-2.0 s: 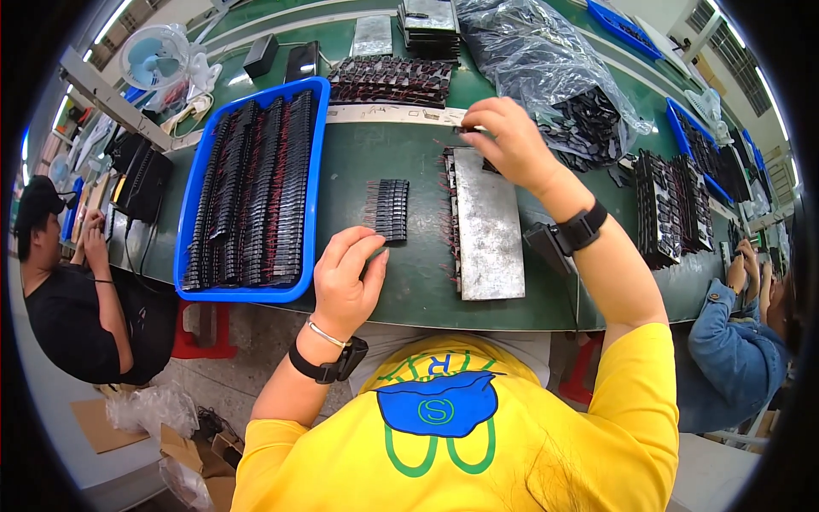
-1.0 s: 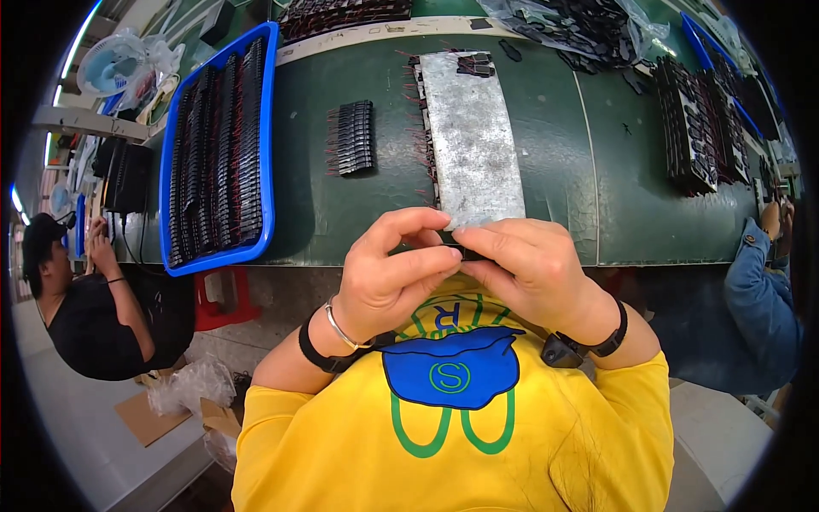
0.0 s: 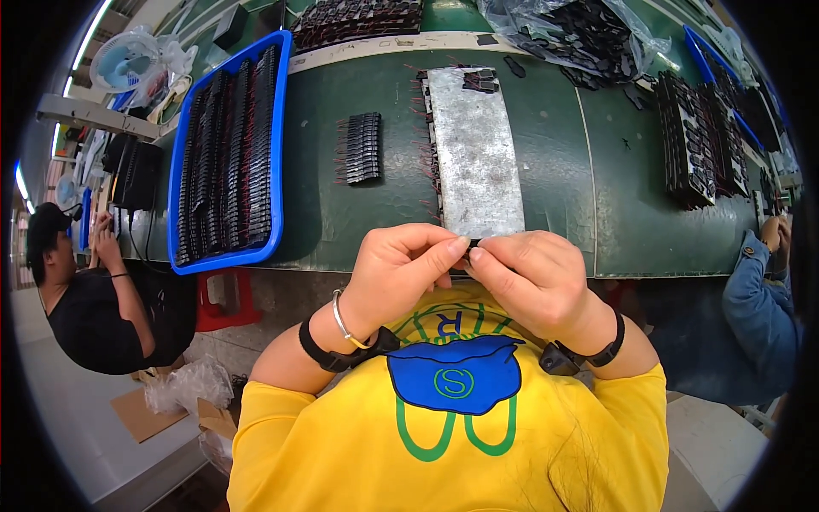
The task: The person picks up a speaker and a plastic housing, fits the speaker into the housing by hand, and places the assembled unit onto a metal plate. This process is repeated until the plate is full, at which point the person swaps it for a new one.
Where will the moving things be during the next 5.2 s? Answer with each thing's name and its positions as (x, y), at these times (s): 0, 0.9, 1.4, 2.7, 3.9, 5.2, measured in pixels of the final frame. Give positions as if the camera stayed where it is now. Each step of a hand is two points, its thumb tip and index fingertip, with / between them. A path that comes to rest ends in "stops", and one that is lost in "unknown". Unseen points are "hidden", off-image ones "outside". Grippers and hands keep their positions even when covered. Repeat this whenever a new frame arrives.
black speaker housing with red wires: (471, 248) (477, 259) (469, 224) (455, 238) (448, 241) (446, 275)
black plastic housing cover: hidden hidden hidden hidden (600, 134) (447, 272)
left hand: (460, 249)/(465, 244) (449, 251)/(458, 256) (437, 218)/(442, 224) (423, 230)/(429, 231) (415, 238)/(422, 235) (425, 264)/(441, 267)
right hand: (493, 277)/(483, 256) (475, 281)/(482, 249) (621, 134)/(629, 115) (614, 136)/(595, 108) (604, 143)/(602, 122) (460, 284)/(462, 262)

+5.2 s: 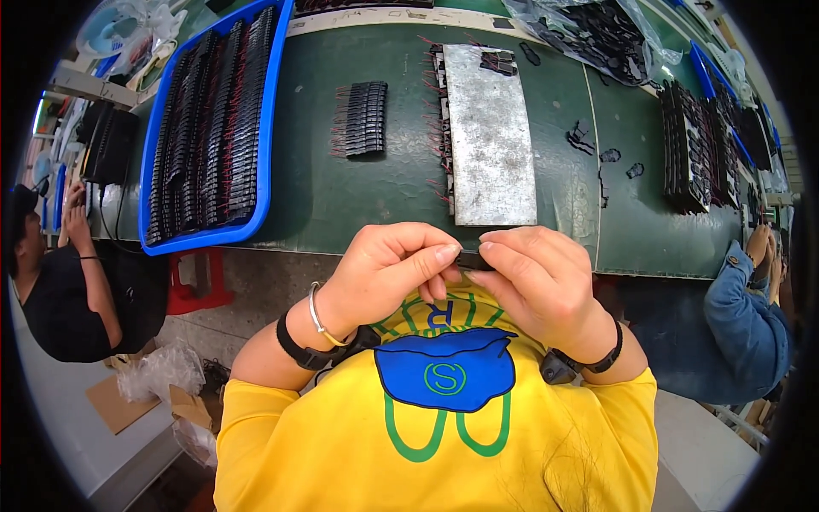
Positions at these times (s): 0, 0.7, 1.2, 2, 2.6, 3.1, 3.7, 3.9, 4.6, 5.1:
black speaker housing with red wires: (468, 262) (462, 276) (465, 284) (469, 290) (470, 274) (472, 262) (377, 171) (368, 164) (365, 154) (365, 154)
black speaker housing with red wires: (498, 67) (498, 67) (498, 67) (498, 67) (498, 67) (498, 67) (498, 67) (498, 67) (470, 206) (461, 241)
black plastic housing cover: (471, 259) (469, 274) (473, 282) (477, 292) (480, 276) (480, 257) (373, 160) (365, 153) hidden hidden
left hand: (445, 248)/(459, 253) (455, 291)/(454, 276) (452, 292)/(452, 279) (461, 304)/(466, 284) (464, 289)/(462, 272) (459, 265)/(471, 246) (361, 171)/(361, 158) (356, 167)/(353, 154) (412, 240)/(410, 205) (450, 238)/(454, 226)
right hand: (482, 273)/(492, 249) (483, 283)/(495, 265) (481, 298)/(486, 273) (482, 301)/(493, 286) (491, 290)/(499, 269) (490, 267)/(498, 250) (566, 116)/(568, 88) (528, 69)/(530, 49) (493, 204)/(499, 178) (478, 249)/(483, 220)

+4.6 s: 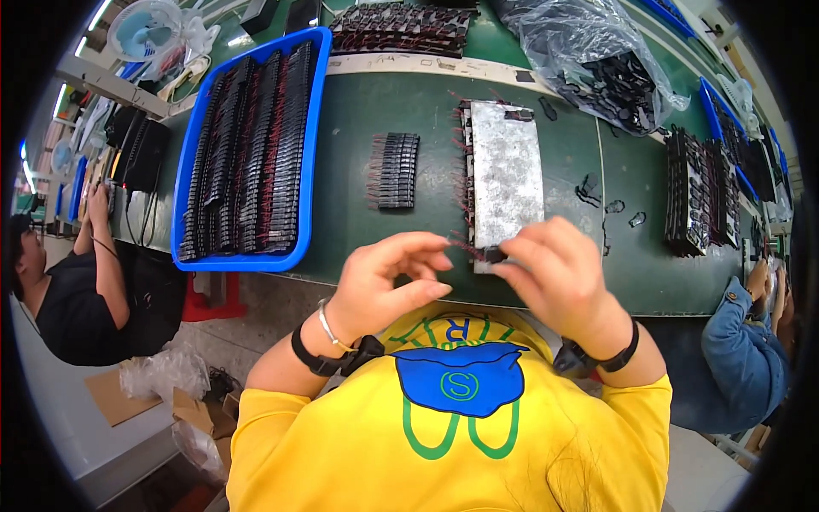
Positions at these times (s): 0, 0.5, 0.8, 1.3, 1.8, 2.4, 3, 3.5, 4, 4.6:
black speaker housing with red wires: (488, 255) (481, 285) (488, 286) (489, 287) (490, 282) (499, 278) (508, 276) (501, 259) (496, 262) (489, 268)
black plastic housing cover: (605, 237) (605, 237) (605, 237) (605, 237) (605, 237) (605, 237) (605, 237) (605, 237) (605, 237) (611, 221)
left hand: (441, 286)/(440, 257) (470, 284)/(474, 274) (473, 287)/(479, 277) (485, 297)/(492, 287) (474, 290)/(478, 277) (490, 273)/(495, 274) (482, 263)/(488, 265) (487, 248)/(491, 248) (480, 249)/(486, 248) (473, 254)/(477, 253)
right hand: (507, 260)/(514, 242) (493, 294)/(498, 275) (496, 299)/(503, 278) (496, 302)/(502, 281) (508, 303)/(514, 288) (522, 299)/(523, 287) (536, 294)/(542, 278) (648, 233)/(651, 225) (634, 223)/(631, 211) (632, 231)/(629, 214)

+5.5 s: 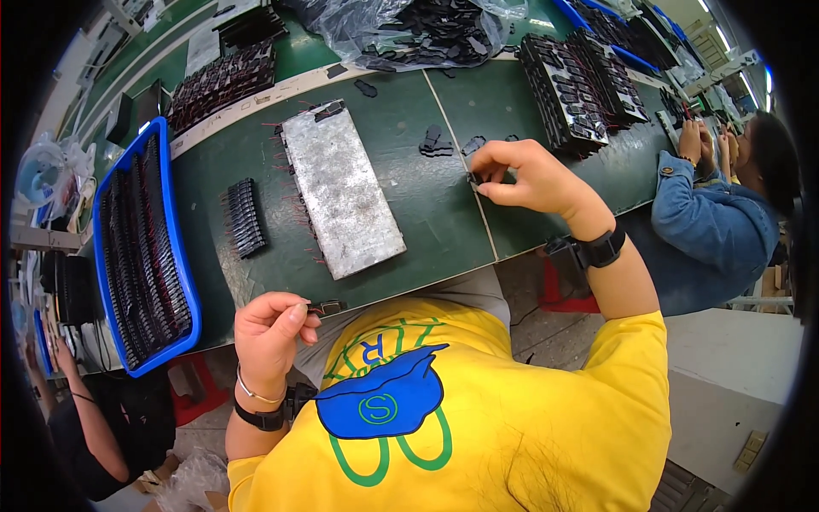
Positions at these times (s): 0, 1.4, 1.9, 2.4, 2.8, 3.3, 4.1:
black speaker housing with red wires: (328, 307) (310, 330) (320, 326) (312, 327) (316, 340) (320, 355) (327, 350)
black plastic housing cover: (475, 180) (347, 311) (357, 307) (344, 309) (347, 324) (352, 339) (352, 332)
left hand: (295, 308)/(301, 303) (290, 320)/(301, 317) (296, 321)/(310, 319) (310, 339)/(304, 328) (308, 353)/(296, 343) (315, 360)/(305, 351) (322, 365)/(313, 347)
right hand: (484, 191)/(477, 176) (330, 333)/(308, 324) unknown

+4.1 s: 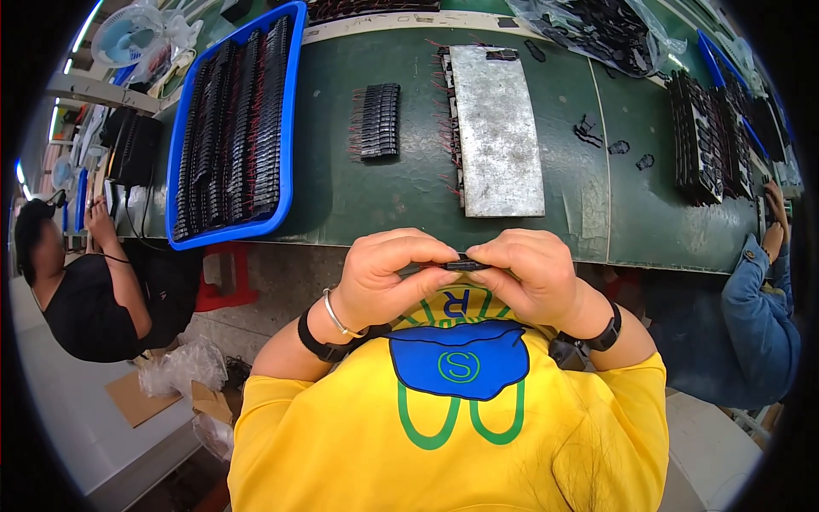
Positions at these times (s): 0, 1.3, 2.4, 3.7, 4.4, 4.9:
black speaker housing with red wires: (465, 265) (490, 231) (510, 236) (493, 234) (466, 246) (464, 257)
black plastic housing cover: (465, 264) (480, 229) (494, 233) (473, 243) (457, 251) (457, 258)
left hand: (449, 280)/(451, 257) (474, 237)/(483, 216) (474, 243)/(479, 213) (465, 257)/(464, 237) (447, 266)/(452, 239) (443, 270)/(449, 251)
right hand: (472, 275)/(476, 256) (505, 243)/(503, 232) (501, 247)/(507, 231) (483, 258)/(487, 239) (471, 263)/(471, 245) (470, 267)/(470, 249)

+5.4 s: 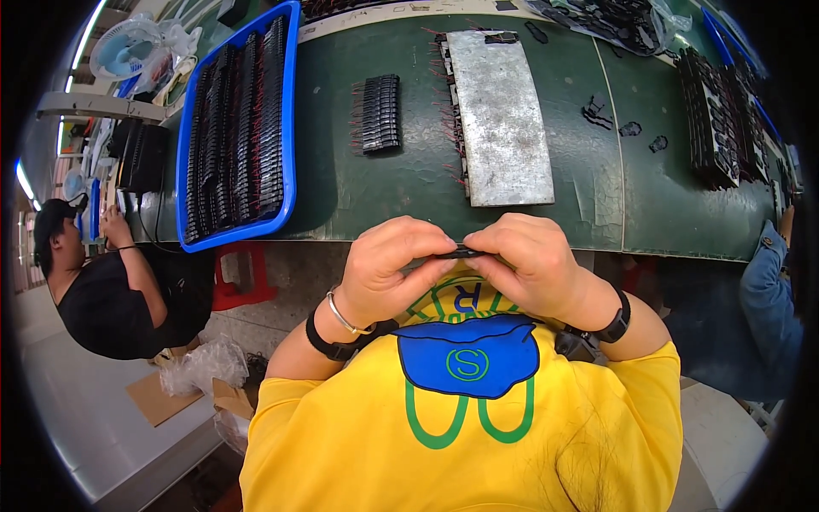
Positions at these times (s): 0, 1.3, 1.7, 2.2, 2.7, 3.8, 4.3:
black speaker housing with red wires: (461, 252) (380, 157) stops
black speaker housing with red wires: (500, 38) (500, 38) (500, 38) (495, 36) (467, 170) (480, 217) (481, 218)
black plastic housing cover: (461, 251) (369, 156) (368, 147) hidden hidden hidden hidden
left hand: (445, 264)/(449, 247) (361, 170)/(353, 155) (357, 165)/(346, 150) (371, 173)/(361, 168) (395, 198)/(396, 174) (469, 231)/(474, 219) (456, 222)/(455, 202)
right hand: (475, 261)/(474, 244) (530, 248)/(530, 238) (560, 183)/(562, 168) (508, 37)/(500, 12) (471, 173)/(465, 137) (489, 230)/(484, 203) (493, 241)/(497, 216)

